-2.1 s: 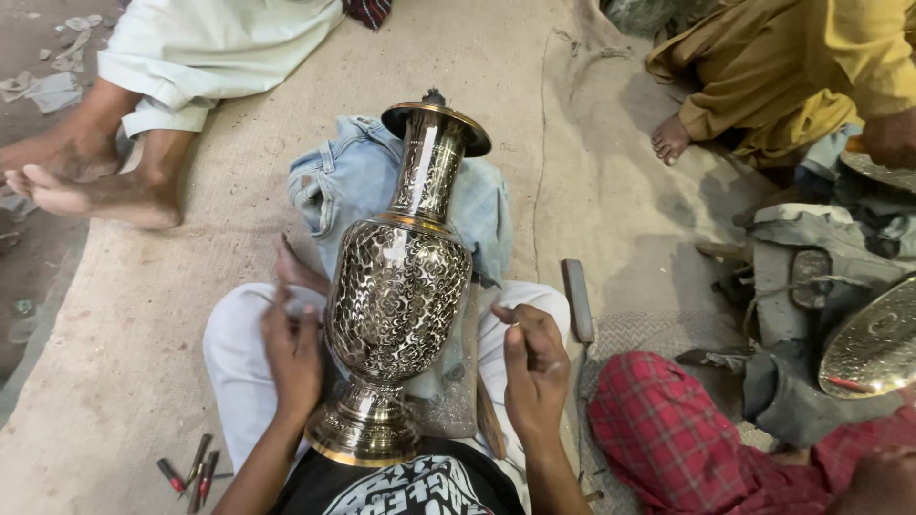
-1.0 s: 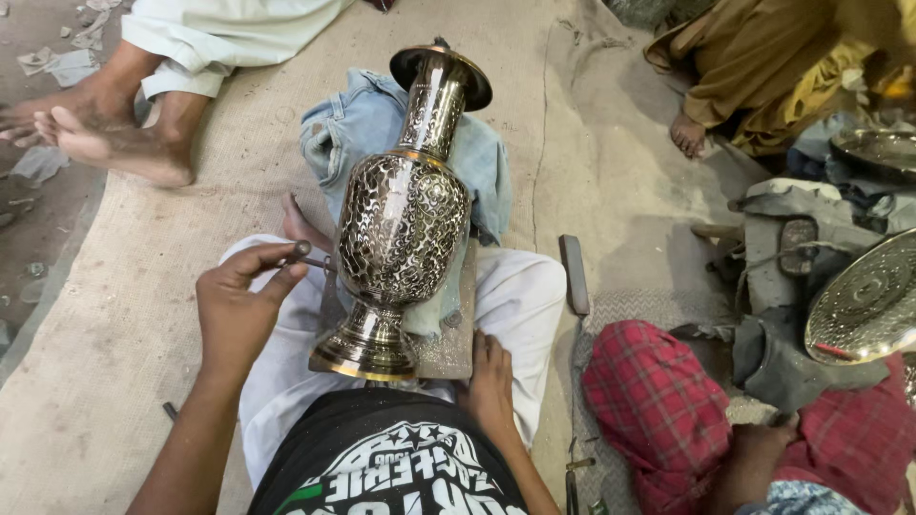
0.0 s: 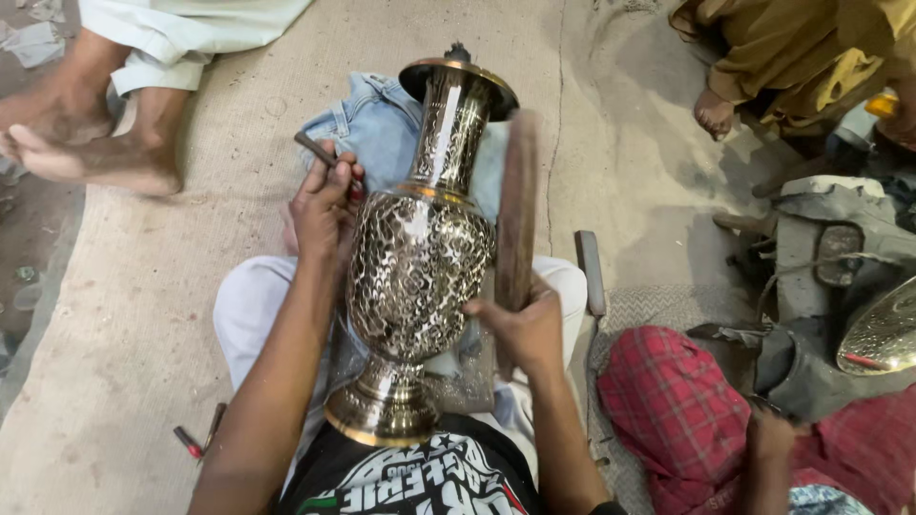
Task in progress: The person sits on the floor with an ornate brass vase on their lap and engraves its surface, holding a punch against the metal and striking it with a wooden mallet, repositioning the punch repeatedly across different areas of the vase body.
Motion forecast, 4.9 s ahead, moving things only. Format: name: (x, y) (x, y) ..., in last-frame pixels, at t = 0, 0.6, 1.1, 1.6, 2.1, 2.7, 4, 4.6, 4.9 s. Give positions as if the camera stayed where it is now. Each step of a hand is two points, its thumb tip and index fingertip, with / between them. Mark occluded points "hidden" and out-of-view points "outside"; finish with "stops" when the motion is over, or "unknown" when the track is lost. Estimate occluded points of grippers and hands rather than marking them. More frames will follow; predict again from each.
ornate engraved brass vase: (419, 267) (428, 239) (432, 326) stops
dark metal engraving punch: (328, 159) (316, 104) (342, 194) (416, 302) (427, 327) (422, 327) (431, 340) (453, 339) (463, 330)
long wooden mallet stick: (515, 236) (518, 195) (594, 279) (583, 307) (594, 296) (528, 329) (524, 335) (532, 302) (635, 320)
left hand: (349, 140)/(333, 104) (340, 98)/(322, 63) (360, 238)/(358, 201) (413, 317)/(424, 299) (410, 335)/(430, 325) (403, 336)/(419, 327) (402, 345)/(433, 340) (439, 351)/(455, 335) (450, 346)/(472, 325)
right hand: (477, 299)/(492, 292) (483, 253)/(487, 243) (540, 311)/(552, 298) (521, 361)/(552, 335) (551, 345)/(571, 307) (543, 334)/(550, 310) (554, 349)/(551, 338) (570, 333)/(568, 321) (561, 342)/(575, 314)

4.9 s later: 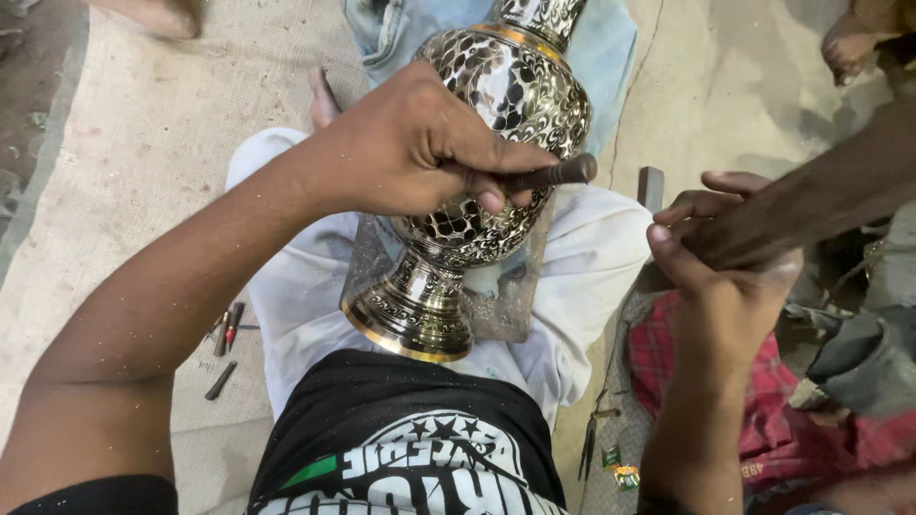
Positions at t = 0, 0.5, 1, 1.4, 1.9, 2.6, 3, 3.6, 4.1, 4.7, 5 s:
dark metal engraving punch: (535, 177) (545, 186) (514, 167) (498, 177) (498, 183) (496, 190) (506, 190) (560, 206) (575, 205) outside outside
long wooden mallet stick: (809, 203) (652, 183) (641, 158) (611, 157) (712, 212) (594, 196) (613, 199) (632, 188) (656, 222) (629, 118) (618, 116)
left hand: (509, 201)/(552, 168) (504, 186)/(557, 182) (476, 177)/(510, 156) (466, 187)/(495, 176) (456, 179)/(501, 172) (462, 176)/(502, 185) (457, 183)/(515, 179) (516, 204)/(569, 204) (528, 210)/(573, 204) outside outside
right hand: (658, 234)/(693, 195) (629, 245)/(656, 218) (652, 208)/(679, 168) (654, 212)/(669, 179) (654, 222)/(682, 198) (670, 240)/(674, 229) (672, 251)/(693, 227) (657, 249)/(676, 223) (629, 261)/(654, 241) (540, 205)/(559, 213) (544, 199)/(555, 202)

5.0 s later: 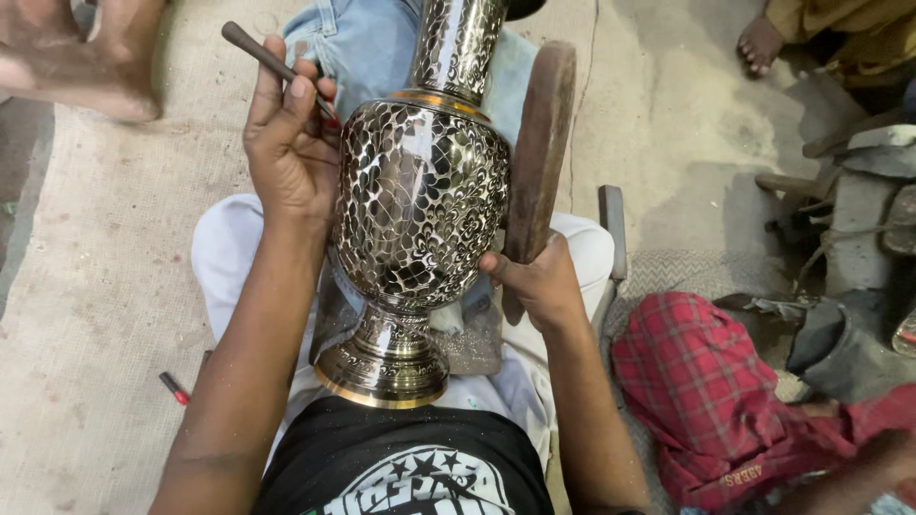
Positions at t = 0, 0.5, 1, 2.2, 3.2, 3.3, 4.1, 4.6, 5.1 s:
ornate engraved brass vase: (421, 200) (435, 213) stops
dark metal engraving punch: (279, 69) (396, 245) (441, 295) (430, 302) (441, 292) (442, 291) (458, 275) (454, 261) (457, 265)
long wooden mallet stick: (538, 175) (664, 254) (552, 230) (523, 274) (523, 286) (629, 233) (741, 209) (566, 196) (700, 219)
left hand: (304, 82)/(277, 31) (408, 276)/(399, 245) (432, 297)/(440, 288) (427, 296)/(445, 296) (414, 304)/(448, 303) (406, 304)/(448, 296) (420, 286)/(451, 273) (421, 275)/(442, 254) (429, 278)/(455, 264)
right hand: (483, 255)/(498, 252) (602, 301)/(613, 272) (593, 277)/(609, 243) (629, 278)/(618, 266) (639, 288)/(633, 270) (631, 289)/(656, 268) (641, 265)/(648, 265) (643, 242)/(634, 216) (613, 248)/(618, 216)

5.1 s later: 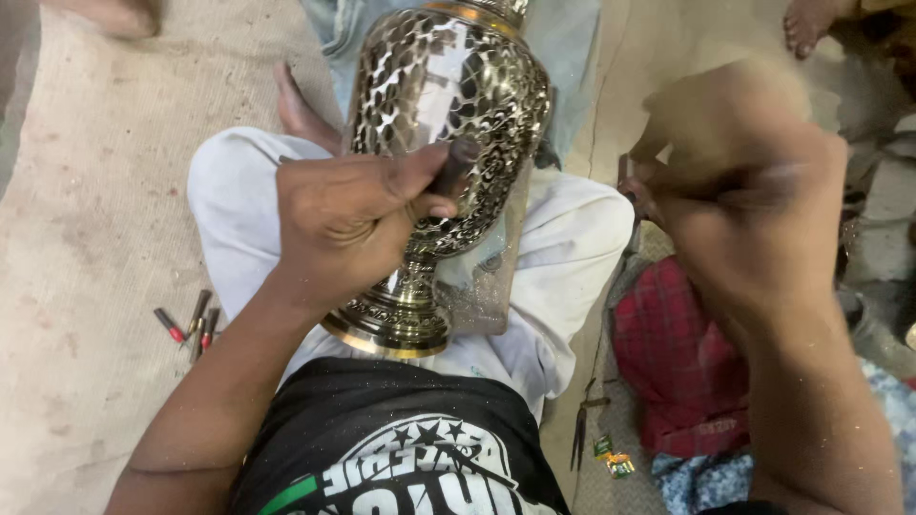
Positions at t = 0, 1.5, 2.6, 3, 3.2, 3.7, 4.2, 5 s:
dark metal engraving punch: (452, 169) (410, 147) (415, 123) (420, 127) (438, 137) (458, 213) stops
long wooden mallet stick: (723, 122) (614, 93) (545, 52) (539, 64) (569, 100) (569, 195) (612, 258) (621, 275)
left hand: (422, 186)/(449, 161) (424, 158)/(422, 124) (420, 151)/(428, 115) (402, 159)/(416, 96) (414, 164)/(441, 108) (407, 206)/(481, 213) (418, 201)/(477, 214) (414, 213)/(471, 219)
right hand: (622, 159)/(633, 116) (695, 111)/(685, 45) (669, 105)/(663, 53) (658, 133)/(645, 64) (655, 175)/(651, 119) (540, 251)/(572, 224) (577, 263)/(615, 251) (575, 271)/(612, 259)

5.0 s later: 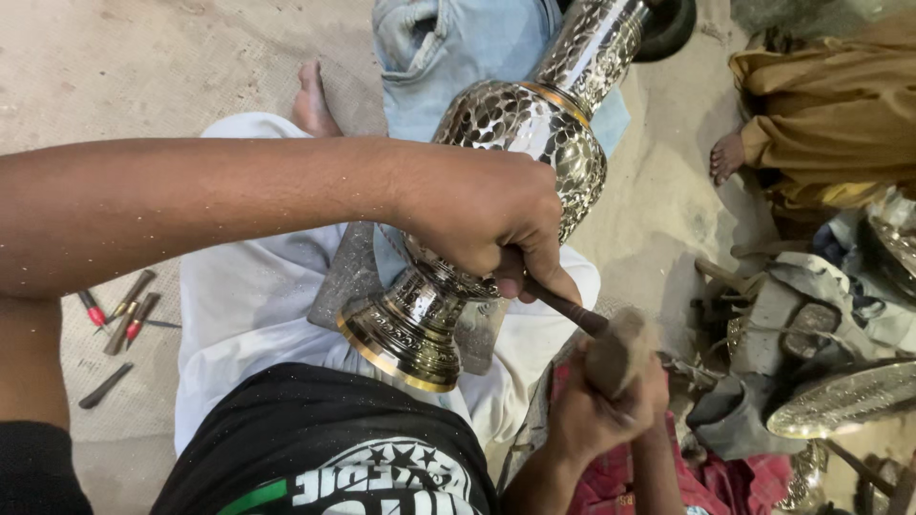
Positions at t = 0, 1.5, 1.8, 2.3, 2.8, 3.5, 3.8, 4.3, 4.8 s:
dark metal engraving punch: (558, 302) (563, 310) (569, 320) (570, 329) (576, 336) (584, 338) (583, 338) (587, 334) (591, 332)
long wooden mallet stick: (618, 358) (643, 383) (601, 323) (618, 387) (628, 384) (616, 361) (708, 392) (620, 368) (712, 394)
left hand: (513, 289)/(572, 311) (510, 281)/(581, 318) (520, 304)/(585, 325) (525, 312)/(592, 334) (523, 304)/(598, 338) (540, 331)/(602, 343) (537, 324)/(603, 341) (536, 322)/(603, 336) (545, 327)/(614, 334)
right hand: (578, 345)/(613, 343) (588, 358)/(608, 348) (567, 334)/(588, 332) (585, 350)/(609, 346) (587, 357)/(621, 353) (583, 356)/(614, 349) stops

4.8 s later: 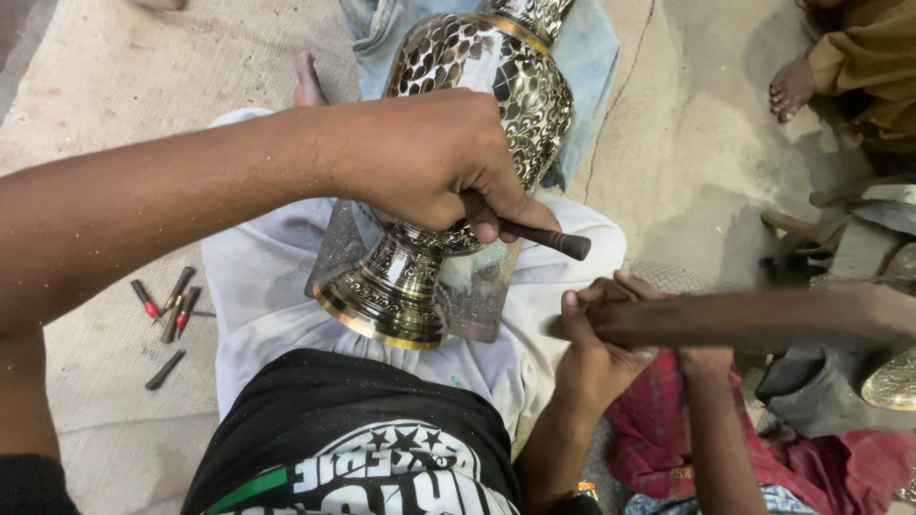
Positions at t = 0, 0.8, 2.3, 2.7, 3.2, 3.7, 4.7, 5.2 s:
dark metal engraving punch: (537, 235) (526, 227) (443, 222) (438, 212) (444, 206) (453, 199) (443, 204) (429, 230)
long wooden mallet stick: (737, 320) (745, 341) (568, 256) (773, 329) (609, 255) (757, 313) (750, 322) (581, 302)
left hand: (483, 236)/(562, 232) (471, 215)/(547, 228) (406, 221)/(459, 223) (411, 225)/(459, 211) (411, 219)/(456, 204) (412, 203)/(459, 191) (406, 205)/(453, 201) (404, 231)/(454, 230)
right hand: (566, 296)/(606, 276) (570, 300)/(610, 287) (553, 291)/(574, 276) (592, 286)/(649, 263) (594, 266)/(629, 241) (586, 266)/(629, 243) (579, 278)/(627, 259) (605, 305)/(631, 280)

